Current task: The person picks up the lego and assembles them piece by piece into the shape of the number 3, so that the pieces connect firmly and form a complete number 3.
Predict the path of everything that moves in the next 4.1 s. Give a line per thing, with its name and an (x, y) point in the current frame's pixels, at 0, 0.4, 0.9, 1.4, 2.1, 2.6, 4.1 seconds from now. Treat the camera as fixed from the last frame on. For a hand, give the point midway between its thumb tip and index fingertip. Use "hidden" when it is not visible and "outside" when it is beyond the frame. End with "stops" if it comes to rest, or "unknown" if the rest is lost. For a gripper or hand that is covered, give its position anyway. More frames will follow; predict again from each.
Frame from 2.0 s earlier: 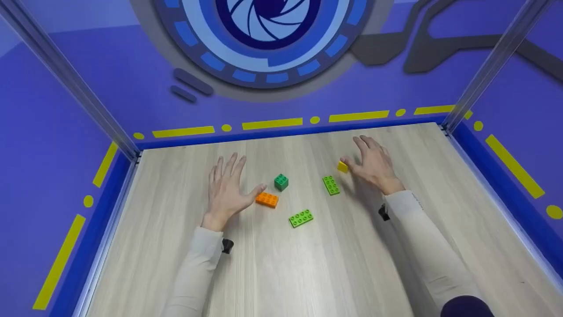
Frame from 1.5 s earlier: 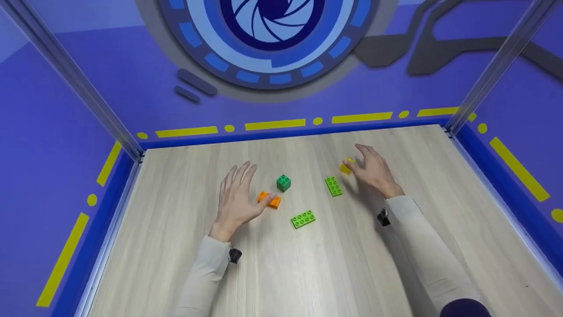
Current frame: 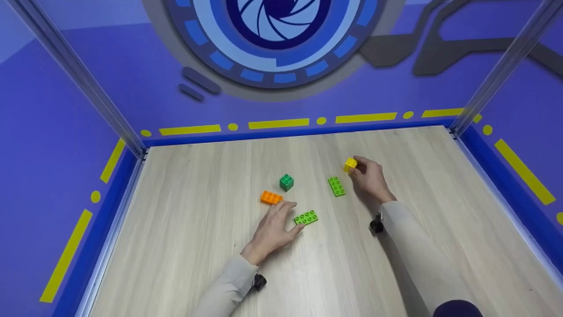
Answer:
yellow square lego brick: (350, 165) (350, 163) (350, 164) (348, 165) (340, 173) (334, 179) (318, 200)
right hand: (356, 166) (355, 164) (356, 165) (353, 166) (345, 174) (338, 180) (322, 201)

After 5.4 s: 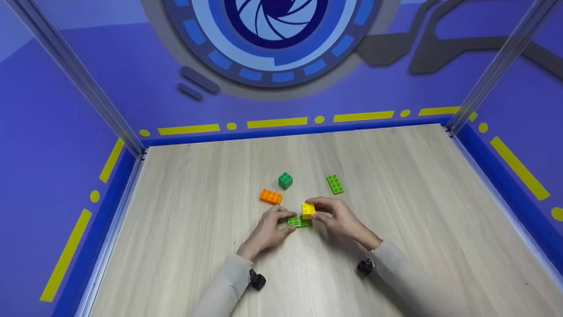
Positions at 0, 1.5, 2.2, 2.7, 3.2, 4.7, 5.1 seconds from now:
left hand: (298, 223) (298, 222) (298, 223) (298, 223) (298, 223) (297, 220) (290, 208)
right hand: (311, 212) (308, 219) (307, 220) (307, 220) (308, 220) stops

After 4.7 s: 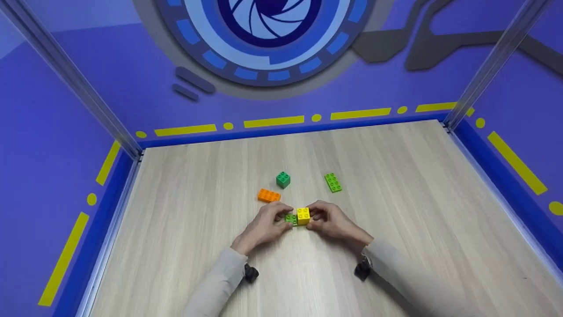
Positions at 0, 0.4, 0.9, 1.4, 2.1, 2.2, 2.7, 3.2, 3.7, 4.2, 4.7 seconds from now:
orange flat lego plate: (268, 195) (268, 195) (271, 196) (271, 197) (270, 196) (270, 195) (271, 196) (273, 198) (276, 198) (280, 200) (285, 202)
left hand: (295, 219) (288, 207) (281, 199) (280, 200) (280, 199) (280, 199) (283, 200) (285, 201) (288, 202) (292, 204) (298, 207)

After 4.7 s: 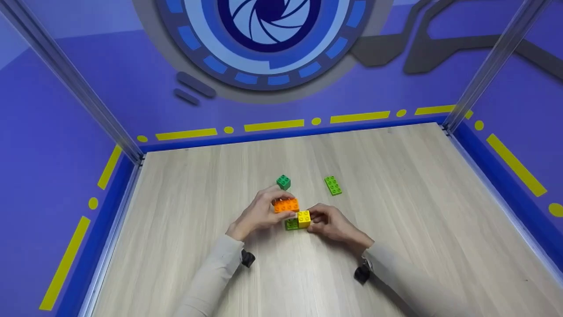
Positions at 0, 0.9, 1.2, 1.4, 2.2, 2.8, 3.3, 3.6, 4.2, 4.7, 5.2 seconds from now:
orange flat lego plate: (285, 205) (293, 210) (295, 211) stops
left hand: (298, 210) (305, 215) (307, 216) (307, 217) (309, 218) (309, 219) (309, 221) (309, 221) (309, 220) (306, 218) (300, 218)

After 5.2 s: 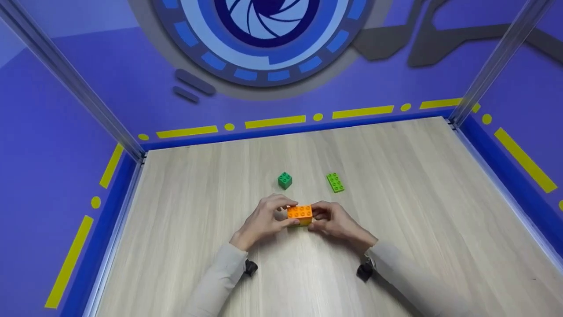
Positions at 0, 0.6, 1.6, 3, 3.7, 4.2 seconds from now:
left hand: (301, 216) (296, 205) (287, 181) (290, 180) (290, 179) (297, 181)

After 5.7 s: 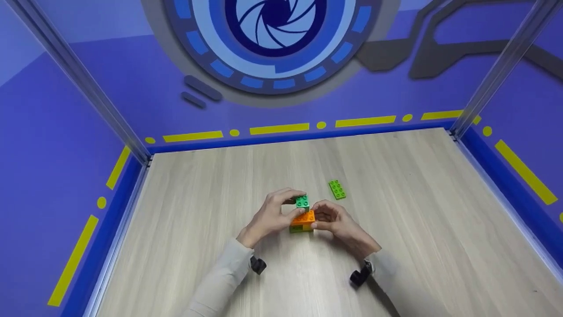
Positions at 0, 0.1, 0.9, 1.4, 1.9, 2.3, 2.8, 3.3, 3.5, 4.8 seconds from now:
dark green square lego brick: (302, 203) (303, 203) (306, 209) stops
left hand: (309, 205) (309, 206) (313, 212) (315, 214) (315, 215) (315, 215) (314, 216) (315, 215) (313, 215) (303, 221)
right hand: (314, 221) (314, 221) (313, 221) (312, 221) (312, 222) (312, 221) (312, 222) (312, 222) (313, 222) (324, 208)

